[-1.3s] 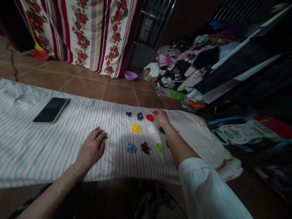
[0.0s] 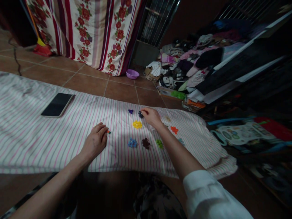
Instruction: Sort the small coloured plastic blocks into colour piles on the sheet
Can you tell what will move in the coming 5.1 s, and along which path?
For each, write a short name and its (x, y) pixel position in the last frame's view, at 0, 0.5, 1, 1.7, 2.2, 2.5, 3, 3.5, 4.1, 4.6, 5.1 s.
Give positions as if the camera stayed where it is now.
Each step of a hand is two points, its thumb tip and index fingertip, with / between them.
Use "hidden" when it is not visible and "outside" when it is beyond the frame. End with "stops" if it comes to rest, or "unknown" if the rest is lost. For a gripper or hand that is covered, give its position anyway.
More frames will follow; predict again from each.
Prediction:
small green plastic block: (110, 133) (110, 133) (112, 134) (168, 126) (166, 126) hidden hidden hidden hidden hidden hidden
right hand: (143, 112)/(139, 112) (110, 134)/(112, 132) (114, 134)/(113, 134) (169, 128)/(167, 126) (167, 127)/(164, 126) (170, 128)/(166, 126) (166, 131)/(161, 128) (172, 136)/(166, 135) (173, 136)/(166, 135) (137, 134)/(131, 130) (106, 134)/(105, 134)

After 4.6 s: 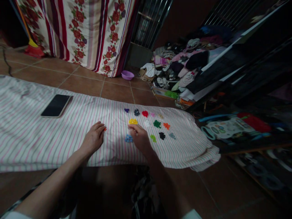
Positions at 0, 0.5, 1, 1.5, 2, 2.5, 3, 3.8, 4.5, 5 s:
small orange plastic block: (105, 129) (104, 130) (144, 130) (177, 130) (171, 123) (167, 124) hidden hidden hidden hidden
left hand: (104, 131)/(107, 128) (100, 132)/(103, 131) (105, 135)/(105, 132) (104, 138)/(105, 137) unknown
right hand: (132, 130)/(127, 127) (104, 131)/(103, 131) (130, 136)/(127, 133) (180, 132)/(176, 130) (173, 126)/(169, 123) (167, 125)/(164, 123) (162, 125)/(161, 123) (166, 130)/(163, 123) (166, 128)/(164, 123) (166, 130)/(160, 131)

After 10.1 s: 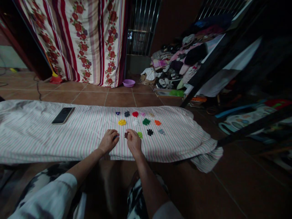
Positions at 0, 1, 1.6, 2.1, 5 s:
left hand: (118, 137)/(120, 136) (119, 137)/(120, 137) (134, 140)/(131, 131) (133, 136)/(131, 135) (148, 137)/(148, 132)
right hand: (130, 134)/(125, 131) (146, 132)/(143, 127) (145, 135)/(143, 131) (141, 137)/(139, 133) unknown

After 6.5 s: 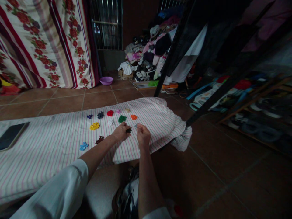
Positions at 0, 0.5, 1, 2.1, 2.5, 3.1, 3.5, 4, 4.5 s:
left hand: (130, 135)/(132, 129) (129, 135)/(130, 129) (129, 133)/(130, 128) (123, 132)/(128, 128) (123, 131)/(127, 126) (108, 125)/(109, 120) (87, 118)/(91, 115) (93, 117)/(96, 115) (93, 116)/(96, 116)
right hand: (140, 128)/(137, 125) (137, 130)/(133, 127) (134, 132)/(130, 127) (135, 131)/(130, 127) (135, 130)/(131, 126) (132, 126)/(129, 123) (129, 125)/(126, 122) stops

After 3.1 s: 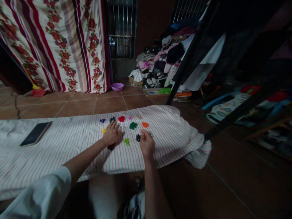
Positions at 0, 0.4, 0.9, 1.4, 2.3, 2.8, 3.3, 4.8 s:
left hand: (120, 131)/(120, 126) (100, 122)/(103, 120) (105, 121)/(108, 120) (105, 121)/(107, 121) (115, 125)/(117, 118) (115, 124)/(116, 118) (115, 119)/(117, 118) (33, 149)/(27, 146)
right hand: (144, 135)/(140, 131) (140, 132)/(137, 129) (139, 131)/(136, 129) (139, 131)/(135, 129) (139, 132)/(135, 129) (138, 132)/(135, 129) (140, 132)/(136, 129) (69, 168)/(62, 171)

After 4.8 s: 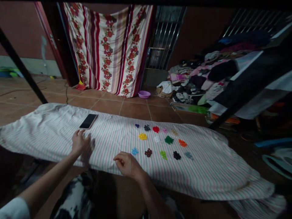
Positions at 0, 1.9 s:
black smartphone: (89, 121) (95, 141)
left hand: (89, 135)/(85, 131) (102, 150)/(93, 147)

